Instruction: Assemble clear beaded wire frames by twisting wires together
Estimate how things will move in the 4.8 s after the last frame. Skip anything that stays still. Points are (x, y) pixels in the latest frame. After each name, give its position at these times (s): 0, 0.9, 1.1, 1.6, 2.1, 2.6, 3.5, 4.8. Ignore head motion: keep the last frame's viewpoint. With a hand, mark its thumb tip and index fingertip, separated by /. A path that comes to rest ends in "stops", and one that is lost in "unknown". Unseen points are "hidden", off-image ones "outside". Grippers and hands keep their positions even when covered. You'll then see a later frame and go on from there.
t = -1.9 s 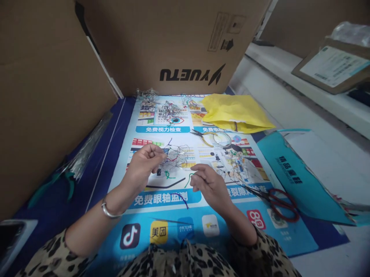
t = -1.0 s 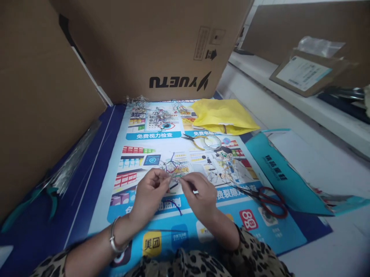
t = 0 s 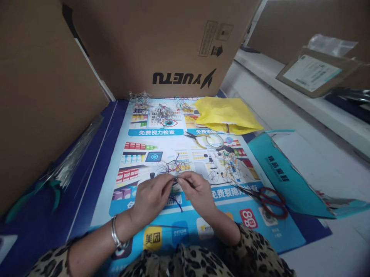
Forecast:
green wire tie: (176, 178) (175, 179) (175, 180) (174, 186) (175, 182) (176, 181) (175, 183) (177, 180)
left hand: (171, 184)/(174, 178) (169, 182)/(173, 180) (169, 182)/(172, 180) (171, 184)/(176, 185) (170, 181)/(176, 180) (171, 177)/(176, 176) (173, 176)/(172, 177) (173, 179)/(170, 177)
right hand: (180, 179)/(179, 181) (180, 181)/(179, 183) (180, 180)/(179, 183) (184, 178)/(179, 179) (186, 177)/(181, 172) (186, 177)/(181, 173) (189, 180)/(183, 179) (180, 182)/(181, 181)

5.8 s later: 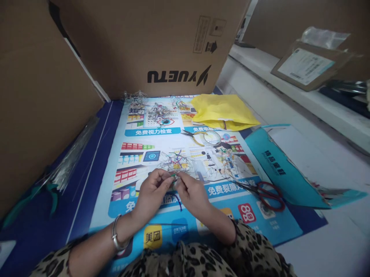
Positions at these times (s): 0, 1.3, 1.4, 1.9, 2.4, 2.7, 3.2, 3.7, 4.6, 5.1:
silver wire frame with colored ties: (176, 164) (177, 168) (176, 168) (178, 168) (178, 168) (176, 168) (176, 168) (176, 169) (168, 172) (167, 173)
left hand: (172, 178)/(170, 178) (174, 180)/(171, 181) (174, 179)/(169, 181) (177, 184)/(179, 181) (174, 178)/(175, 182) (171, 177)/(173, 182) (173, 178)/(174, 181) (173, 182)/(171, 183) (169, 193)/(175, 193) (166, 187)/(173, 186)
right hand: (180, 180)/(174, 176) (182, 185)/(179, 187) (182, 186)/(179, 192) (181, 184)/(178, 191) (179, 185)/(175, 185) (183, 181)/(179, 168) (182, 182)/(177, 180) (181, 186)/(177, 186) (181, 183)/(170, 174) (180, 182)/(175, 182)

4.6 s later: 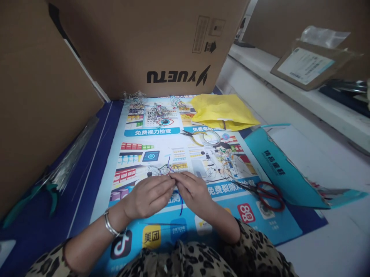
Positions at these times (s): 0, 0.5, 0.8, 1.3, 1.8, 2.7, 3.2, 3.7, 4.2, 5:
silver wire frame with colored ties: (167, 172) (165, 173) (166, 177) (166, 177) (169, 182) (171, 176) (170, 177) (172, 178) stops
left hand: (167, 193)/(173, 193) (165, 187)/(172, 186) (157, 174)/(161, 176) (155, 174)/(153, 178) (168, 177)/(170, 185) (168, 186)/(174, 188) (167, 187)/(173, 188) (169, 185)/(167, 186) (162, 182)/(169, 184) (168, 183)/(172, 188)
right hand: (179, 183)/(168, 174) (179, 182)/(173, 182) (183, 178)/(179, 181) (183, 176)/(180, 179) (180, 180)/(177, 182) (177, 191)/(173, 195) (178, 186)/(171, 181) (179, 189)/(174, 191) (179, 185)/(174, 184) (180, 183)/(176, 187)

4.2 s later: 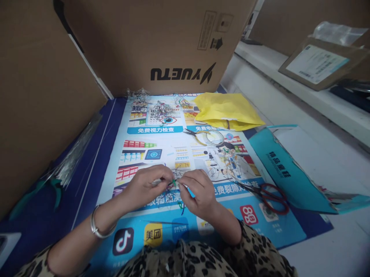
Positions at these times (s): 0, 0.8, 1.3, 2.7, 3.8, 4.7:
silver wire frame with colored ties: (174, 178) (175, 180) (173, 180) (169, 171) (167, 169) (166, 166)
left hand: (165, 180)/(171, 184) (171, 182)/(175, 187) (165, 174)/(169, 178) (157, 180)/(157, 162) (156, 174)/(152, 171) (151, 171)/(147, 157)
right hand: (182, 185)/(177, 183) (182, 183)/(179, 186) (190, 182)/(187, 185) (195, 173)/(188, 161) (182, 173)/(182, 166) (183, 173)/(188, 166)

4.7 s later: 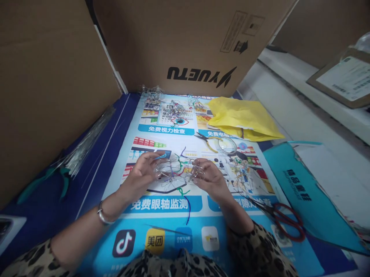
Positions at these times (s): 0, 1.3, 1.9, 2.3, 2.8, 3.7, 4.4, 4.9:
silver wire frame with colored ties: (177, 171) (180, 175) (177, 174) (177, 174) (178, 173) (177, 176) (174, 183) (175, 183)
green wire tie: (181, 190) (182, 189) (177, 183) (177, 185) (179, 184) (178, 184) (175, 186) (177, 189)
left hand: (162, 175)/(159, 158) (169, 181)/(159, 181) (161, 171)/(162, 163) (161, 172)/(158, 162) (161, 172)/(159, 170) (157, 174)/(153, 171) (158, 177)/(152, 173) (158, 182)/(152, 178)
right hand: (194, 180)/(200, 173) (196, 177)/(197, 164) (195, 181)/(197, 169) (195, 183)/(197, 175) (194, 183)/(196, 177) (200, 191)/(199, 178) (195, 188)/(196, 180) (202, 181)/(200, 181)

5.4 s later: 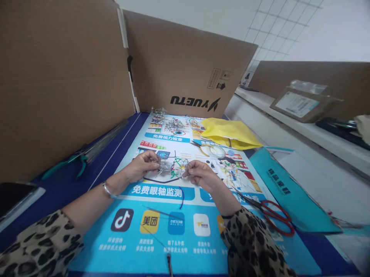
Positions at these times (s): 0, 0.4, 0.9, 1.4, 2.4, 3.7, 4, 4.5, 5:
left hand: (159, 166)/(155, 161) (158, 168)/(155, 164) (162, 182)/(163, 162) (162, 173)/(160, 167) (165, 168)/(162, 166) (167, 169)/(164, 167) (161, 166)/(159, 164) (161, 167)/(160, 165) (172, 175)/(168, 172)
right hand: (189, 172)/(189, 169) (191, 171)/(191, 168) (192, 169)/(193, 167) (192, 168)/(192, 167) (186, 165)/(188, 169) (186, 162)/(188, 166) (193, 161)/(194, 165) (188, 165)/(189, 169) (181, 162)/(182, 167)

